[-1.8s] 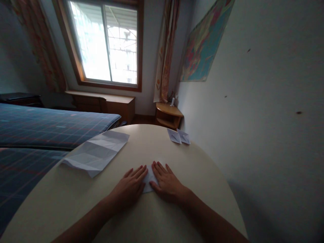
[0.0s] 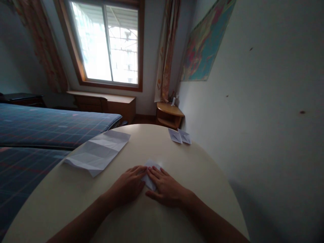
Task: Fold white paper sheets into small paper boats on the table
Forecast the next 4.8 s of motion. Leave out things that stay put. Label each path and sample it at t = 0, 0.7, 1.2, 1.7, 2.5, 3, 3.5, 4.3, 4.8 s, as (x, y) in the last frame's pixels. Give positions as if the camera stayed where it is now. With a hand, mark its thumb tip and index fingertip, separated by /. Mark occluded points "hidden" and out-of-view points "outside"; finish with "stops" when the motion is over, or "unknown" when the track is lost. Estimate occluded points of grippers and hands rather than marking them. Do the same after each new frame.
left hand: (141, 182)/(151, 173) (144, 184)/(152, 174) (142, 181)/(150, 173) (142, 182)/(150, 174) (144, 180)/(148, 178) (142, 176)/(144, 178) (140, 172)/(145, 166) (138, 181)/(151, 171) (138, 182)/(142, 177)
right hand: (145, 194)/(146, 170) (147, 194)/(151, 168) (148, 204)/(148, 174) (155, 205)/(149, 193) (156, 191)/(151, 179) (161, 171)/(158, 173) (160, 166)/(157, 165) (155, 171)/(152, 162) (145, 188)/(147, 166)

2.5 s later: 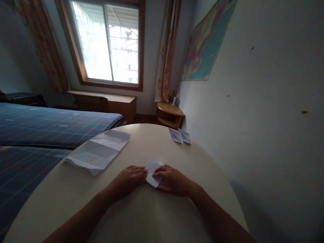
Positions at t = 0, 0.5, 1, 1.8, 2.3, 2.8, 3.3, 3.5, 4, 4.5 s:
left hand: (144, 179)/(148, 178) (143, 176)/(144, 177) (141, 172)/(146, 165) (139, 180)/(151, 171) (139, 182)/(142, 177) (146, 185)/(152, 174) (144, 184)/(151, 173) (144, 184)/(151, 173) (143, 184)/(151, 173) (141, 177)/(148, 173)
right hand: (157, 190)/(151, 178) (162, 171)/(158, 173) (160, 166)/(157, 165) (156, 170)/(152, 162) (145, 187)/(148, 166) (148, 190)/(152, 165) (165, 170)/(162, 165) (165, 171)/(160, 163) (162, 172)/(154, 166) (160, 168)/(155, 168)

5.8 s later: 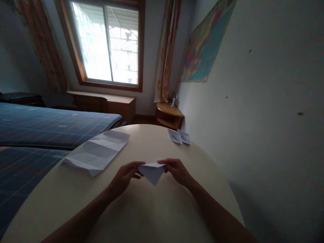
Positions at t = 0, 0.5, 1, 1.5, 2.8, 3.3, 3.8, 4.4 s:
small folded white paper (paper boat): (152, 171) (151, 171) (152, 173) (151, 174) (151, 175) (151, 169) (150, 173) (151, 164)
left hand: (140, 166)/(145, 164) (140, 166)/(143, 164) (143, 168)/(146, 164) (145, 172)/(147, 171) (147, 175)/(149, 176) (142, 170)/(143, 170) (144, 173)/(145, 173) (139, 167)/(141, 166)
right hand: (163, 165)/(157, 163) (161, 164)/(155, 162) (157, 168)/(155, 164) (154, 171)/(154, 172) (152, 175)/(151, 174) (159, 169)/(158, 170) (155, 172)/(154, 173) (163, 163)/(163, 164)

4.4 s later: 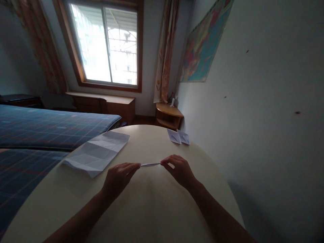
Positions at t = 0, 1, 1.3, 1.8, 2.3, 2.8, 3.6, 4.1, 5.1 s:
small folded white paper (paper boat): (150, 164) (154, 166) (152, 168) (149, 171) (146, 168) (146, 165) (149, 168) (148, 174) (149, 172)
left hand: (138, 168)/(140, 166) (149, 180)/(155, 170) (150, 179)/(152, 168) (148, 176)/(148, 162) (143, 169)/(143, 156) (143, 169)/(143, 158) (145, 170)/(140, 160) (146, 170)/(146, 169) (144, 170)/(144, 171)
right hand: (162, 164)/(162, 164) (155, 166)/(158, 158) (151, 173)/(154, 157) (151, 178)/(151, 158) (153, 172)/(149, 161) (156, 166)/(150, 163) (150, 175)/(154, 165) (152, 179)/(152, 158) (154, 172)/(152, 170)

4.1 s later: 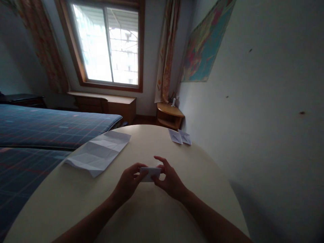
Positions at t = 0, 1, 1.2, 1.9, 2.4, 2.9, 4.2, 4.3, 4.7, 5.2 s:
small folded white paper (paper boat): (150, 174) (150, 172) (149, 171) (150, 169) (150, 169) (150, 172) (152, 176) (151, 176) (149, 170) (148, 163)
left hand: (148, 171)/(147, 169) (146, 170)/(146, 171) (143, 168)/(145, 170) (141, 170)/(144, 168) (142, 169)/(143, 169) (143, 170)/(144, 171) (147, 170)/(150, 171) (146, 169)/(149, 169) (139, 162)/(141, 162) (132, 158)/(132, 157)
right hand: (154, 179)/(154, 158) (155, 172)/(154, 171) (157, 170)/(155, 169) (160, 169)/(159, 169) (159, 170)/(158, 169) (157, 172)/(156, 170) (156, 171)/(156, 171) (157, 169)/(156, 169) (161, 164)/(161, 164) (165, 159)/(166, 160)

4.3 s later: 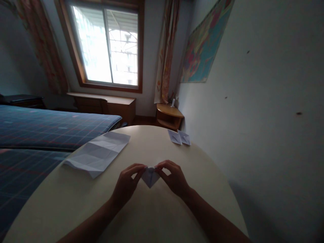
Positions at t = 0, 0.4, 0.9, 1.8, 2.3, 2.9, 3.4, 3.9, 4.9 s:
small folded white paper (paper boat): (150, 176) (148, 170) (147, 164) (147, 159) (152, 166) (150, 175) (148, 174) (149, 175) (156, 174)
left hand: (145, 169)/(148, 170) (138, 163)/(141, 162) (131, 158)/(131, 158) (127, 156)/(126, 157) (137, 165)/(138, 165) (148, 178)/(150, 172) (142, 178)/(149, 178) (144, 182)/(151, 173) (146, 184)/(154, 175)
right hand: (156, 170)/(155, 170) (160, 165)/(160, 165) (164, 160)/(165, 160) (168, 156)/(169, 157) (154, 178)/(158, 153) (156, 174)/(153, 175) (153, 176)/(145, 173) (145, 192)/(148, 170) (155, 185)/(163, 169)

